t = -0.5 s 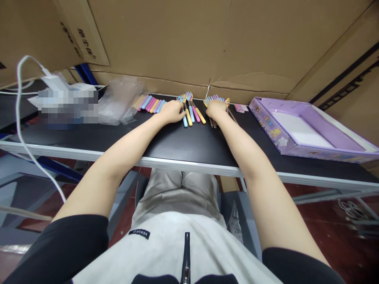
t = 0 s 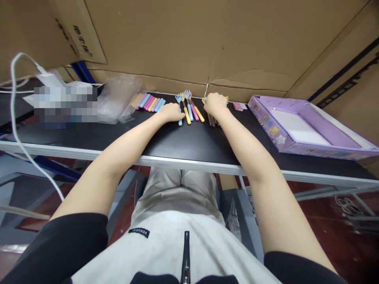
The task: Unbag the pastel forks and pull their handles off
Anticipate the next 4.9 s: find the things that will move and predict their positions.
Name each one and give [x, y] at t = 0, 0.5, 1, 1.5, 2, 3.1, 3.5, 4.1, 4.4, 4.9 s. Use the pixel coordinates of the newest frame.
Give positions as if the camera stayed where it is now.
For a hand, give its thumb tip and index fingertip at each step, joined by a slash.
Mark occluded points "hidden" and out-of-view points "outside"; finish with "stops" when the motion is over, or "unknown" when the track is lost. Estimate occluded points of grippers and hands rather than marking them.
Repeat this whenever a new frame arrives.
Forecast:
blue-headed metal fork: [179, 103] [194, 86] [206, 90] [208, 89] [210, 84] [222, 102] [214, 104] [208, 111] stops
blue fork handle: [180, 118] [183, 106] [190, 103] [190, 102] [191, 98] [164, 98] [165, 114] [163, 111] stops
left hand: [182, 115]/[178, 114] [183, 108]/[182, 109] [187, 108]/[189, 103] [190, 105]/[188, 106] [194, 100]/[190, 104] [166, 100]/[162, 95] [169, 100]/[164, 92] [172, 94]/[166, 90] [130, 66]/[111, 55] [117, 95]/[106, 96]
right hand: [203, 103]/[206, 101] [196, 92]/[200, 100] [193, 85]/[198, 96] [188, 83]/[197, 97] [194, 77]/[200, 91] [218, 93]/[218, 102] [213, 104]/[213, 105] stops

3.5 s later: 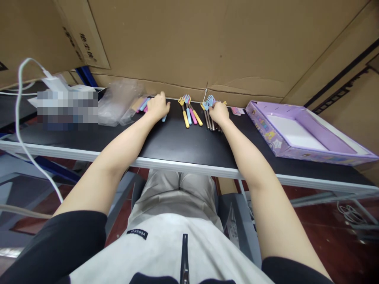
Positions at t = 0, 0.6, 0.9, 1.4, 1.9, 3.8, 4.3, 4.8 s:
blue-headed metal fork: [212, 109] [206, 115] stops
left hand: [169, 104]/[164, 96] [172, 98]/[166, 94] [132, 72]/[114, 61] [118, 98]/[107, 100] unknown

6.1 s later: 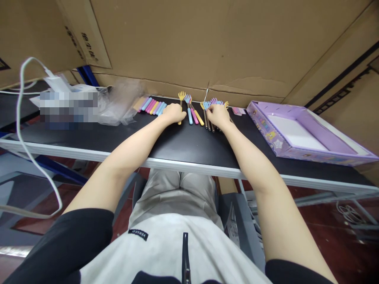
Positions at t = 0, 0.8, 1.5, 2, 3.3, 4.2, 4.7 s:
yellow-headed metal fork: [181, 101] [224, 87] [252, 88] [221, 107] [221, 106] hidden hidden
yellow fork handle: [180, 119] [199, 103] [168, 96] [169, 100] hidden [168, 111] [168, 111]
blue-headed metal fork: [188, 103] [188, 103] [188, 103] [188, 103] [188, 103] [208, 91] [224, 90]
blue fork handle: [190, 116] [190, 116] [190, 116] [190, 116] [190, 116] [196, 107] [205, 104]
left hand: [184, 114]/[180, 113] [199, 104]/[197, 107] [169, 99]/[166, 95] [167, 105]/[169, 98] [177, 109]/[176, 105] [193, 113]/[192, 113] [201, 109]/[199, 112]
right hand: [208, 110]/[207, 113] [199, 85]/[209, 100] [248, 89]/[242, 95] [219, 108]/[219, 107] [217, 108]/[216, 108] [204, 96]/[209, 104] [208, 85]/[212, 99]

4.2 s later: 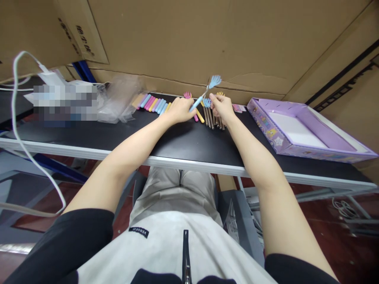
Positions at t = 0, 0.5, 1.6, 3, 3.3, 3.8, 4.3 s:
blue-headed metal fork: [208, 88] [225, 87] [216, 101] [211, 102] [211, 102] [208, 101] hidden
blue fork handle: [196, 104] [205, 101] [175, 105] hidden hidden hidden hidden
pink-headed metal fork: [188, 97] [188, 97] [188, 97] [188, 95] [192, 95] [197, 94] [213, 97]
pink fork handle: [196, 118] [196, 118] [196, 118] hidden [188, 106] [191, 107] [196, 110]
left hand: [194, 110]/[192, 111] [201, 107]/[199, 109] [174, 108]/[171, 104] [184, 113]/[188, 110] [186, 113]/[190, 109] [188, 112]/[191, 109] [193, 115]/[197, 106]
right hand: [205, 92]/[209, 101] [208, 81]/[212, 96] [211, 98]/[214, 100] [204, 105]/[207, 103] [208, 110]/[207, 109] [207, 109]/[208, 107] [197, 89]/[204, 98]

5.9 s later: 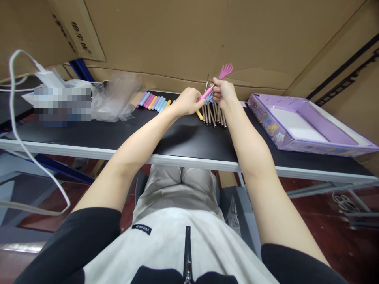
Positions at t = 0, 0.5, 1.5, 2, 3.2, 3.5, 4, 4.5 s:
pink-headed metal fork: [220, 78] [222, 80] [230, 92] [214, 103] hidden hidden hidden [214, 104]
pink fork handle: [207, 93] [208, 95] [177, 102] [174, 105] stops
yellow-headed metal fork: [191, 97] [191, 97] [191, 97] [191, 97] [218, 74] [218, 75] [220, 77] [224, 85]
yellow fork handle: [200, 115] [200, 115] [200, 115] [199, 115] [204, 95] [204, 94] [206, 95] [186, 104]
left hand: [204, 101]/[199, 104] [206, 101]/[200, 107] [175, 106]/[173, 103] [198, 113]/[200, 114] [200, 101]/[199, 103] [201, 100]/[199, 103] [204, 104]/[202, 109] [185, 106]/[181, 105]
right hand: [208, 75]/[213, 85] [210, 74]/[217, 83] [223, 82]/[221, 93] [213, 99]/[213, 98] [205, 78]/[207, 88] [206, 78]/[209, 86] [215, 77]/[219, 83] [219, 84]/[217, 93]

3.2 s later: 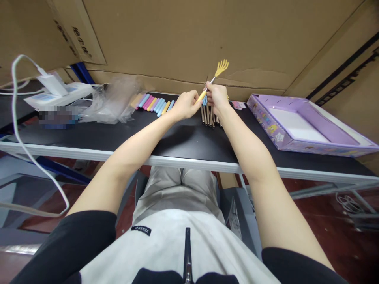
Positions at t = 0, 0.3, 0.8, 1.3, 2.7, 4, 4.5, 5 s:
yellow-headed metal fork: [216, 76] [215, 77] [218, 79] [223, 86] [212, 99] hidden hidden hidden
yellow fork handle: [202, 96] [202, 96] [205, 96] [185, 105] [176, 110] stops
left hand: [199, 103]/[198, 104] [200, 101]/[198, 104] [203, 106]/[201, 110] [184, 108]/[180, 107] [181, 89]/[180, 89] [88, 112]/[68, 96] [70, 51]/[69, 37] unknown
right hand: [204, 80]/[206, 90] [205, 80]/[207, 88] [214, 78]/[218, 85] [218, 85]/[216, 94] [214, 97]/[214, 99] [218, 95]/[218, 98] stops

